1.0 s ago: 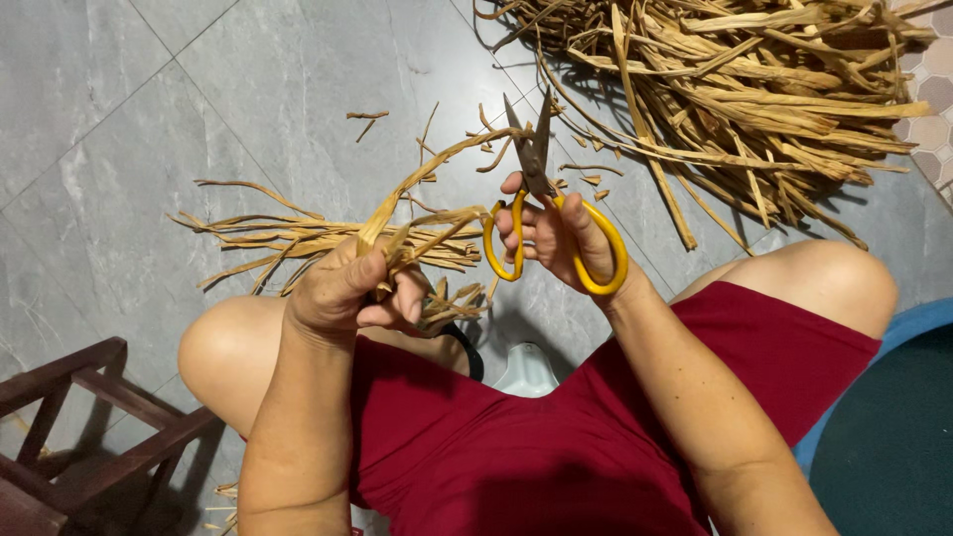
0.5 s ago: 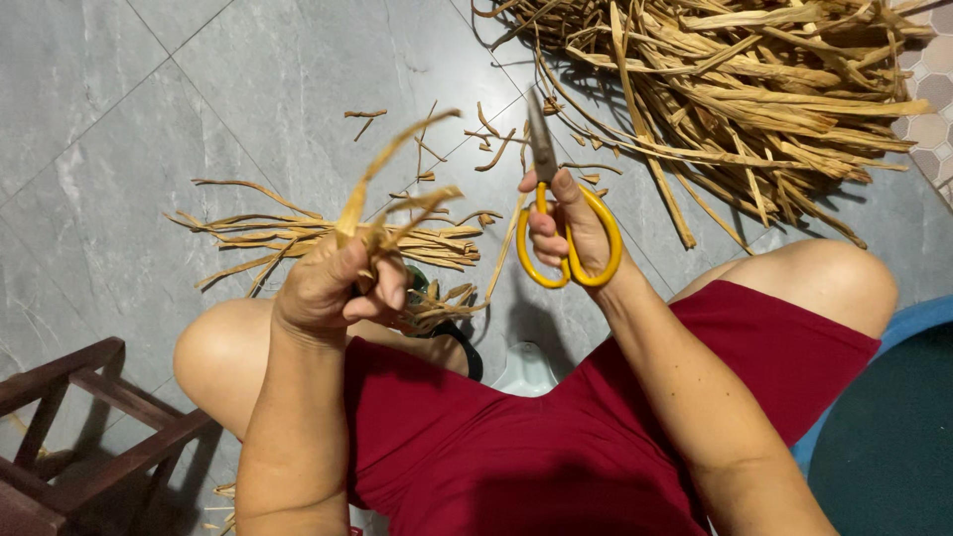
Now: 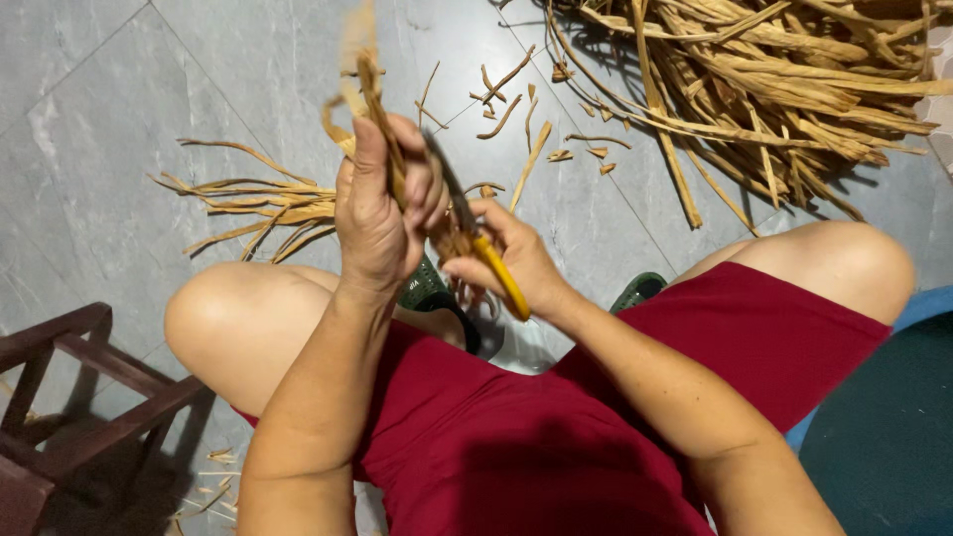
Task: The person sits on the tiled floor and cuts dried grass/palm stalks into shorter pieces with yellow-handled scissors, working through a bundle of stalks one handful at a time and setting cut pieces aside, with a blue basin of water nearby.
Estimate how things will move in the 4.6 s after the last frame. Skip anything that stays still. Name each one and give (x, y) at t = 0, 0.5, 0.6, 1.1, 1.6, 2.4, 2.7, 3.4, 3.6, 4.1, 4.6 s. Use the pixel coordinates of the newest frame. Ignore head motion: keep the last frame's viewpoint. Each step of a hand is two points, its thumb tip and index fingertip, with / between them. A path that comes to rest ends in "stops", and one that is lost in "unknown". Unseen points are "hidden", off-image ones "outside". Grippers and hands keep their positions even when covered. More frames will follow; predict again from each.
yellow-handled scissors: (479, 243) (694, 120) (730, 113) (663, 135) (612, 176) (609, 192) (630, 191) (617, 191) (629, 196) (597, 253) outside
handful of dried stalks: (393, 156) (600, 172) (617, 166) (254, 144) (319, 201) (341, 179) stops
single long bent dried stalk: (529, 168) (529, 168) (529, 168) (529, 168) (529, 168) (529, 168) (528, 204) (685, 195) (718, 195) (741, 167) (799, 67)
left hand: (355, 130)/(412, 146) (571, 274)/(575, 238) (562, 264)/(567, 246) (220, 114)/(240, 108) (347, 184)/(365, 190) (429, 189)/(412, 191) (522, 267)/(508, 250) (589, 210)/(592, 205) (600, 233)/(603, 230) (551, 86)/(562, 88) (629, 139)/(638, 132)
right hand: (447, 266)/(451, 216) (645, 117)/(671, 79) (688, 88)/(699, 84) (640, 127)/(654, 109) (581, 182)/(596, 161) (582, 194)/(597, 174) (603, 189)/(616, 172) (596, 178)/(619, 169) (611, 185)/(635, 170) (591, 253)/(613, 224) outside

